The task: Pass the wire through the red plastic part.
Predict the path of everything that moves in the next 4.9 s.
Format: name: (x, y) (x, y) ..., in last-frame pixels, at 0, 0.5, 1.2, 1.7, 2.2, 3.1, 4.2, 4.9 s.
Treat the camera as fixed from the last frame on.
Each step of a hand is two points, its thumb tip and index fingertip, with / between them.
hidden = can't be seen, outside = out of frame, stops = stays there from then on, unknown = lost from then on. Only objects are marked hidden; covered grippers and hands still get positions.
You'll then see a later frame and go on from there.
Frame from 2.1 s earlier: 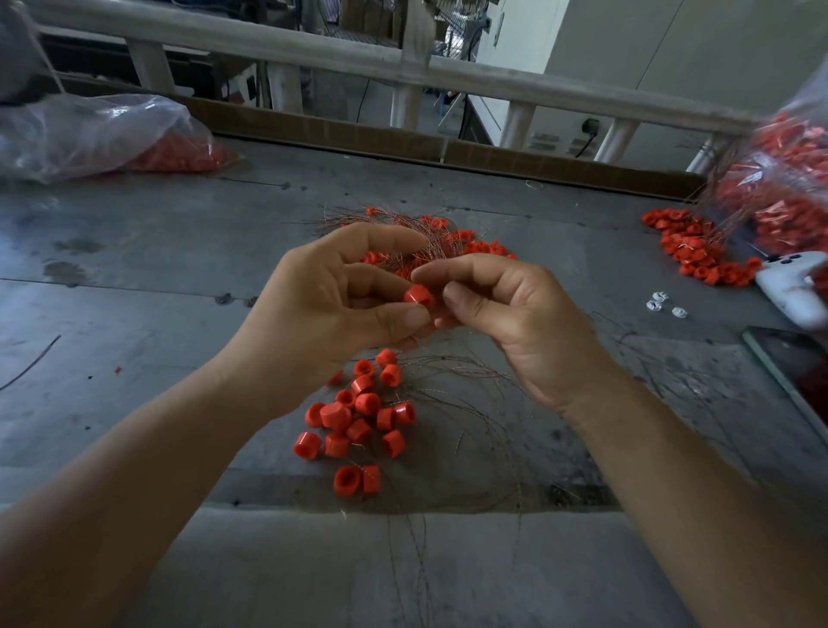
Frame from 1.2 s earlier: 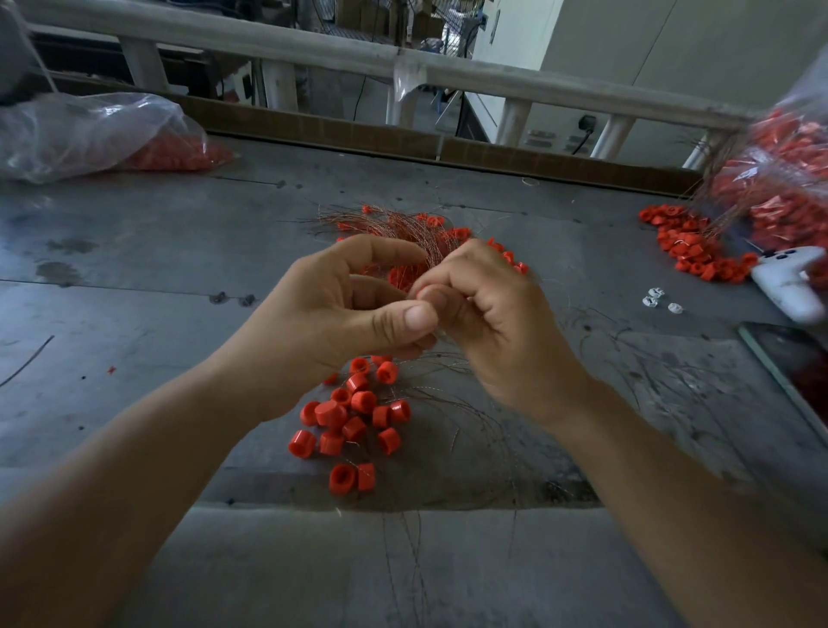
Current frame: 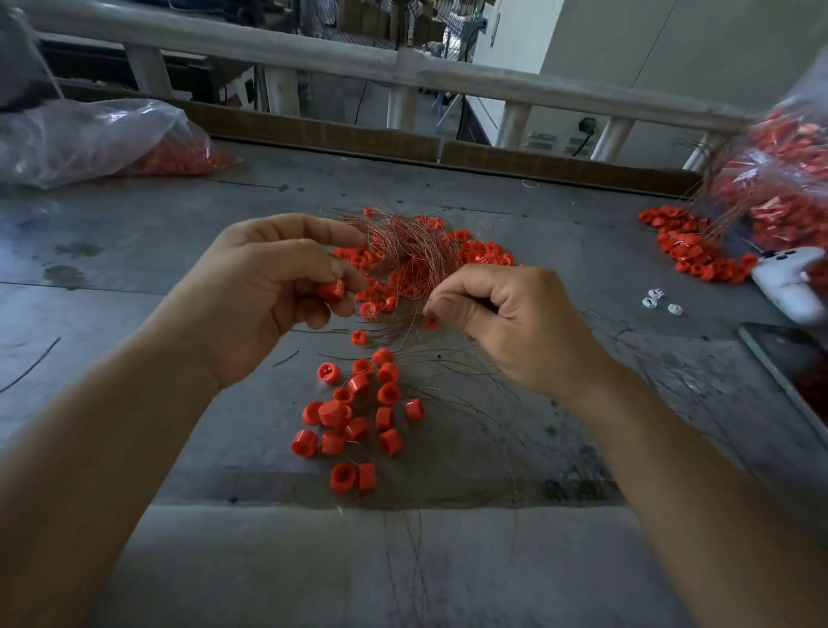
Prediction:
red plastic seal with wire: (333, 291) (372, 386) (342, 392) stops
red plastic cap: hidden hidden hidden hidden (306, 302) (368, 290) (393, 316) (392, 291)
thin twisted wire: hidden hidden hidden hidden hidden hidden (429, 299) (441, 269)
left hand: (337, 277)/(365, 251) (384, 396)/(383, 379) (299, 275)/(311, 229) (307, 282)/(336, 270) (330, 307)/(310, 293) (387, 307)/(382, 286) (406, 336)/(417, 307) (401, 321)/(416, 277)
right hand: (424, 301)/(418, 309) (429, 377)/(430, 375) (413, 379)/(416, 388) (407, 356)/(399, 354) (484, 256)/(484, 270) (498, 251)/(491, 249) (434, 291)/(428, 289) (454, 265)/(447, 263)

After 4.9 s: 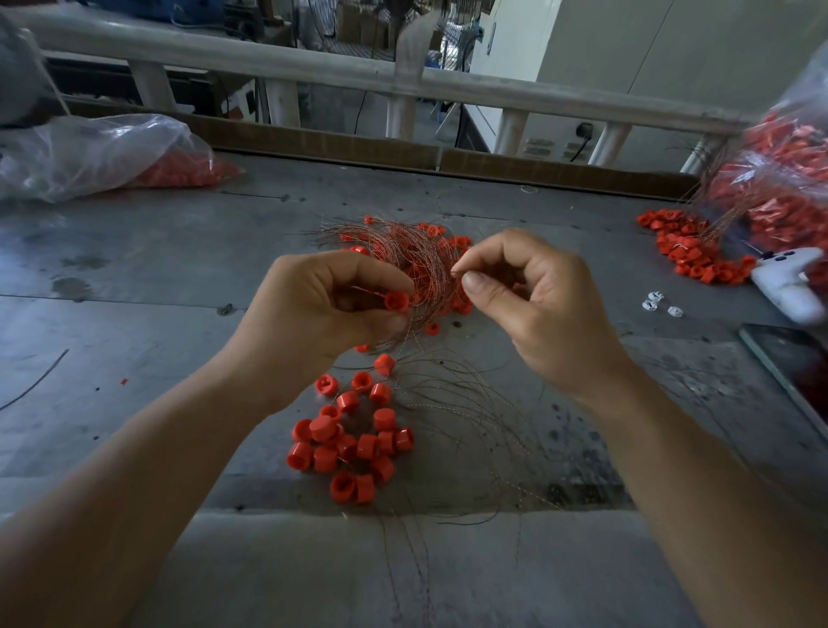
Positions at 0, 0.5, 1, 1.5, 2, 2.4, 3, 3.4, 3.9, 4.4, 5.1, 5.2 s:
red plastic cap: (396, 302) (399, 303) (419, 284) (411, 283) (422, 304) (410, 289) (413, 293) (414, 298) (416, 303) (412, 303) (409, 311) (409, 313)
thin twisted wire: (444, 280) (417, 309) (438, 290) (436, 290) (439, 313) (435, 355) (441, 357) (442, 361) (441, 360) (438, 361) (435, 368) (434, 368)
small red plastic insert: (501, 304) (501, 304) (501, 304) (501, 304) (501, 304) (501, 304) (512, 292) (519, 285) (468, 282) (434, 291) (415, 310) (414, 312)
left hand: (405, 331)/(419, 288) (428, 339)/(415, 297) (407, 306)/(433, 266) (390, 309)/(422, 272) (409, 328)/(439, 300) (396, 312)/(424, 288) (400, 313)/(428, 288) (399, 318)/(431, 296) (406, 323)/(432, 299) (404, 324)/(436, 293) (407, 330)/(423, 299) (406, 331)/(424, 300)
right hand: (456, 275)/(449, 273) (416, 308)/(417, 314) (434, 287)/(436, 303) (438, 291)/(430, 300) (417, 328)/(424, 332) (506, 275)/(498, 274) (500, 306)/(494, 301) (523, 280)/(511, 275) (463, 282)/(452, 271) (423, 303)/(425, 280) (407, 324)/(411, 278) (407, 324)/(410, 280)

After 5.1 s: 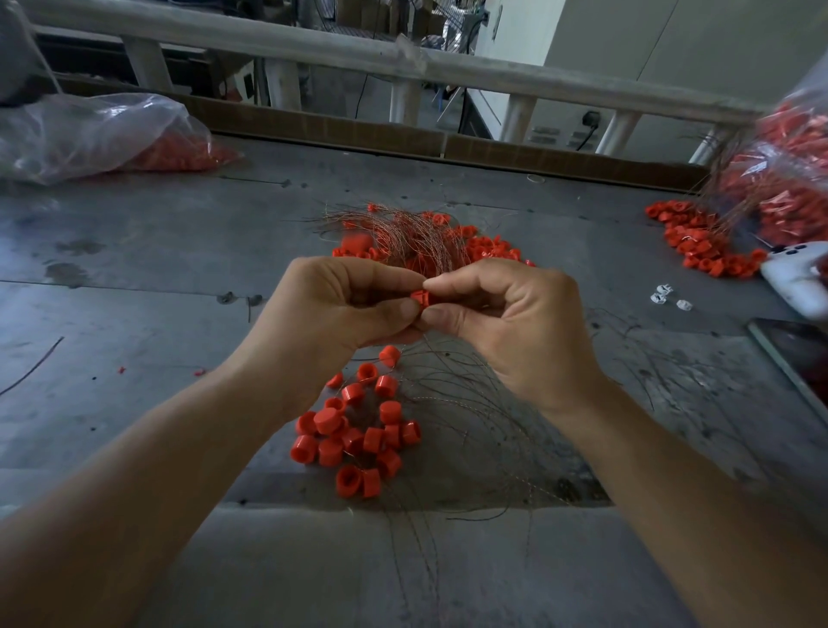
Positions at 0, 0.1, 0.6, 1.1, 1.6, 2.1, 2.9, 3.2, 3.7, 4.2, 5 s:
red plastic cap: (418, 299) (417, 301) (423, 295) (428, 318) (440, 316) (444, 313) (436, 331) (401, 310) (340, 272) (354, 394) hidden
thin twisted wire: (444, 359) (443, 359) (444, 359) (450, 372) (452, 379) (456, 380) (453, 385) (450, 382) (426, 303) (440, 376) (456, 395)
small red plastic insert: (426, 298) (425, 299) (429, 294) (434, 316) hidden hidden hidden hidden hidden hidden hidden
left hand: (416, 319)/(432, 286) (415, 320)/(433, 288) (418, 314)/(447, 291) (419, 339)/(449, 317) (460, 356)/(458, 249) (458, 346)/(462, 243) (431, 324)/(467, 273) (445, 332)/(464, 274) (411, 317)/(401, 288) (392, 391)/(383, 379) (299, 287)/(340, 212)
right hand: (415, 313)/(420, 265) (415, 313)/(419, 267) (417, 303)/(426, 256) (412, 333)/(409, 271) (417, 321)/(419, 314) (415, 319)/(426, 315) (415, 355)/(419, 302) (406, 358)/(407, 294) (429, 303)/(424, 310) (435, 377)/(434, 375) (440, 346)/(448, 351)

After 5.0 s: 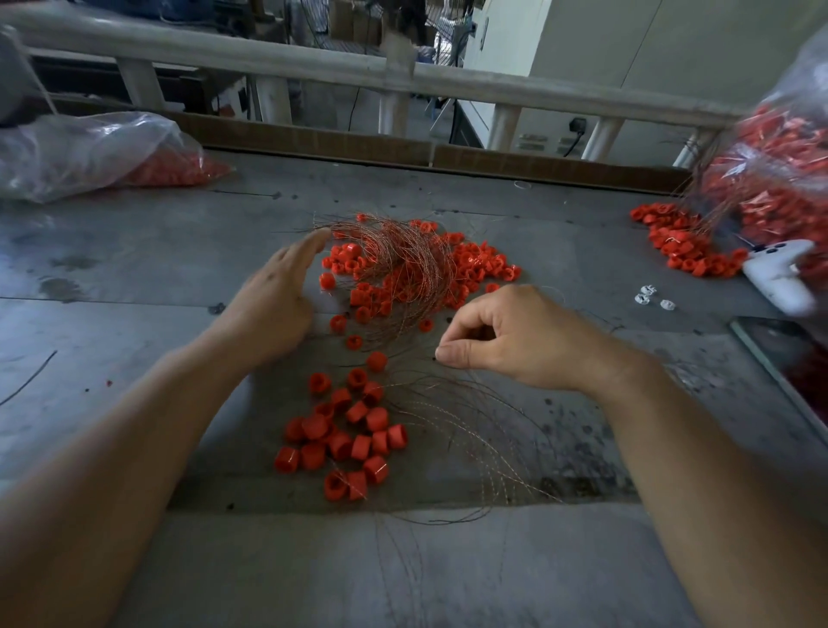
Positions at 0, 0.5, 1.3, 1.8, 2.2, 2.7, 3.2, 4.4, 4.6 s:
red plastic cap: (327, 281) (344, 288) (374, 302) (381, 315) (380, 307) (378, 297) (394, 297) (404, 293) (406, 293)
thin twisted wire: hidden hidden (435, 299) (493, 239) (430, 276) (414, 297) (419, 292) (427, 297) (428, 297)
left hand: (288, 298)/(326, 224) (298, 289)/(320, 279) (381, 320)/(398, 287) (388, 337)/(407, 303) (410, 324)/(415, 311) (396, 312)/(408, 289) (394, 325)/(408, 288) (383, 309)/(419, 272) (385, 311)/(420, 277)
right hand: (424, 352)/(432, 357) (427, 343)/(435, 350) (450, 302)/(431, 283) (515, 219)/(513, 202) (440, 268)/(429, 252) (423, 290)/(418, 286) (425, 286)/(420, 287) (426, 300)/(426, 305) (426, 299)/(423, 296)

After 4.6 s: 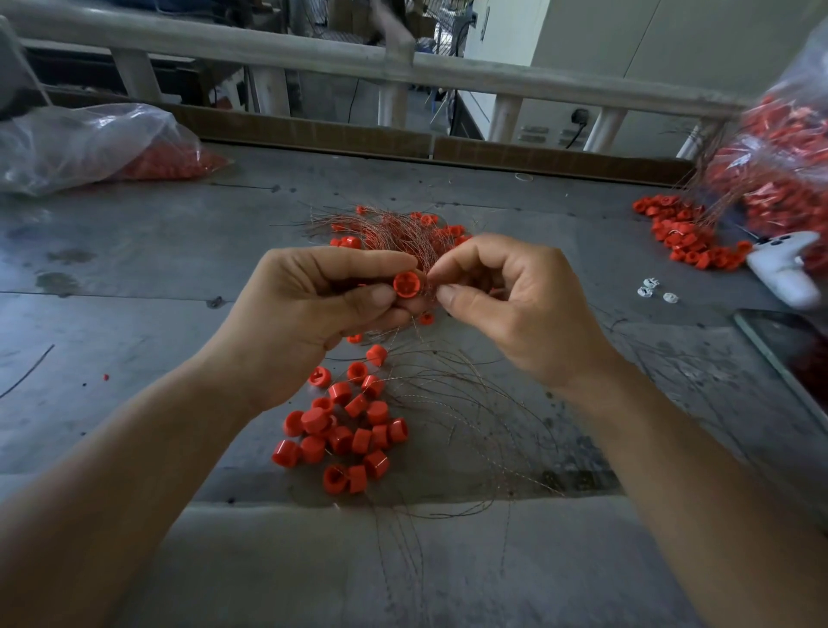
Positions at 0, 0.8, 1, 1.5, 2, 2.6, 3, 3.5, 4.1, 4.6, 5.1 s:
red plastic cap: (408, 285) (411, 294) (409, 291) (407, 289) (401, 291) (399, 293) (400, 298) (398, 303) (404, 310) (408, 330) (410, 321)
thin twisted wire: (430, 289) (452, 331) (460, 340) (453, 341) (445, 350) (442, 356) (440, 357) (436, 362) (438, 367) (440, 384) (438, 390)
small red plastic insert: (511, 293) (511, 293) (511, 293) (490, 284) (462, 274) (437, 280) (421, 285) (406, 303) hidden hidden hidden
left hand: (386, 303)/(421, 268) (397, 314)/(428, 289) (395, 313)/(425, 284) (394, 307)/(425, 278) (388, 309)/(416, 290) (389, 309)/(417, 290) (390, 316)/(418, 295) (394, 318)/(409, 291) (398, 324)/(418, 305) (411, 348)/(431, 306) (430, 354)/(434, 252)
right hand: (427, 291)/(424, 288) (438, 279)/(460, 272) (517, 268)/(507, 262) (520, 269)/(510, 266) (460, 267)/(444, 263) (431, 290)/(417, 277) (416, 293)/(402, 269) (405, 309)/(400, 273) (400, 317)/(401, 294) (387, 341)/(371, 317) (394, 322)/(389, 316)

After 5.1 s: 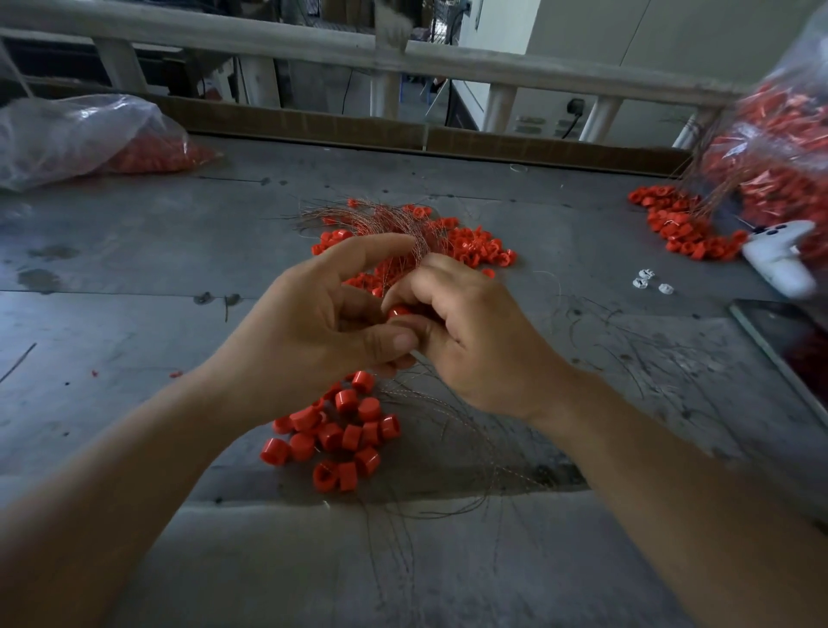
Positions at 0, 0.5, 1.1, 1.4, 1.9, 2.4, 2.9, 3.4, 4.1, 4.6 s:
red plastic cap: (400, 312) (402, 303) (403, 290) (396, 288) (364, 333) (339, 368) stops
thin twisted wire: (430, 383) (430, 397) (425, 360) (419, 354) (401, 280) (411, 376) (422, 383) hidden hidden hidden
left hand: (420, 346)/(424, 240) (424, 339)/(421, 224) (387, 306)/(406, 228) (391, 293)/(416, 244) (345, 268)/(350, 263) (323, 310)/(328, 307) (290, 254)/(298, 238) (305, 247)/(332, 205) (314, 267)/(330, 247) (356, 311)/(366, 278)
right hand: (385, 314)/(380, 307) (390, 305)/(380, 302) (409, 273)/(380, 243) (400, 280)/(380, 252) (404, 273)/(402, 287) (395, 358)/(425, 369) (417, 311)/(458, 328) (417, 314)/(460, 330) (419, 317)/(459, 332) (427, 309)/(458, 323)

